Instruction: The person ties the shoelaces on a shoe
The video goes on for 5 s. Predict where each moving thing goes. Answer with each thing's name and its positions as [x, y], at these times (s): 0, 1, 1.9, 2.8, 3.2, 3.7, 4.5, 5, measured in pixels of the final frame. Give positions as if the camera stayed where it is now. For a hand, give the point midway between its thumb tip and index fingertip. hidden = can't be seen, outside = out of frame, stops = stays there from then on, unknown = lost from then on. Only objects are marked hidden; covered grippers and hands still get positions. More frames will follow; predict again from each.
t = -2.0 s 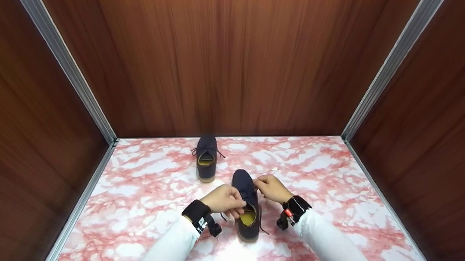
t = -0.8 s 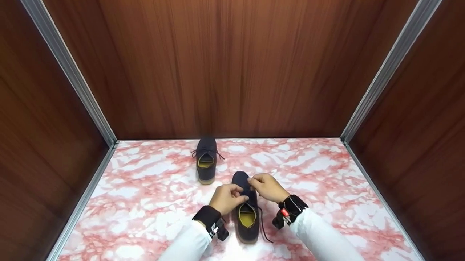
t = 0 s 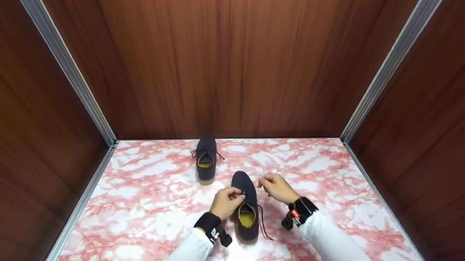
right hand: [262, 181] [258, 206] [259, 199] [253, 195] stops

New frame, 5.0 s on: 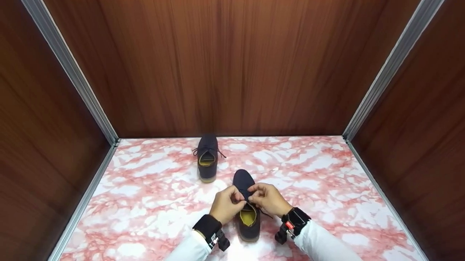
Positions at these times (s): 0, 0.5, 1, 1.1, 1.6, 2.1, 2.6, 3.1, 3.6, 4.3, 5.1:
left hand: [245, 198] [245, 200] [235, 186] [239, 187] [249, 191] stops
right hand: [252, 193] [253, 194] [253, 195] [253, 195] [252, 195] [254, 194] [260, 191] [256, 205] [250, 210] [249, 218] [253, 214]

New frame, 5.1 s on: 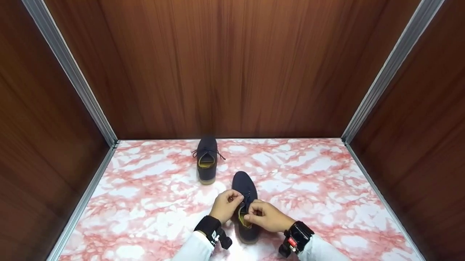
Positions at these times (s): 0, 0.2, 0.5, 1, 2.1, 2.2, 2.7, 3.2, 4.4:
left hand: [246, 195] [245, 194] [243, 192] [239, 189] [236, 188] [236, 188] [235, 187] [238, 184] [239, 192]
right hand: [252, 216] [253, 212] [257, 202] [266, 188] [268, 194] [268, 195] [272, 187] [270, 181] [267, 183]

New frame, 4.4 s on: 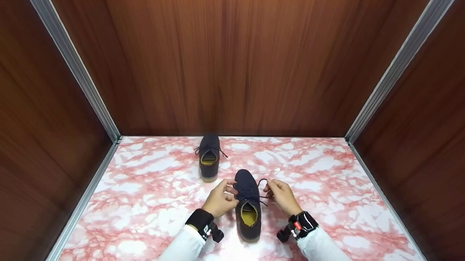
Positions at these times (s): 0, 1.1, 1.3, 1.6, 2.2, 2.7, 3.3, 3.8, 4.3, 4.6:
left hand: [241, 190] [239, 188] [242, 181] [246, 175] [249, 177] [246, 181] [245, 180] [248, 186] [253, 192] [252, 192]
right hand: [269, 182] [267, 186] [267, 185] [267, 178] [271, 174] [274, 175] [273, 175] [267, 194] [266, 198] [263, 197]

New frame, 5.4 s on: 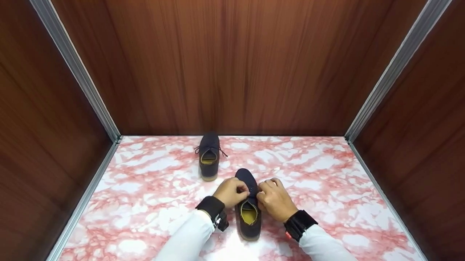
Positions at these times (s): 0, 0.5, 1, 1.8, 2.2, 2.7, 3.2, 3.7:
navy shoe with yellow lining: [248, 204] [248, 204] [248, 204] [247, 204] [247, 203] [245, 192] [243, 166] [239, 160]
dark shoelace: [251, 196] [251, 197] [252, 198] [248, 195] [248, 195] [245, 182] [244, 159] [239, 152]
left hand: [252, 191] [251, 192] [250, 189] [243, 208] [243, 213] [243, 201] [241, 177] [236, 167]
right hand: [266, 195] [270, 197] [275, 201] [264, 208] [258, 222] [255, 206] [250, 180] [245, 167]

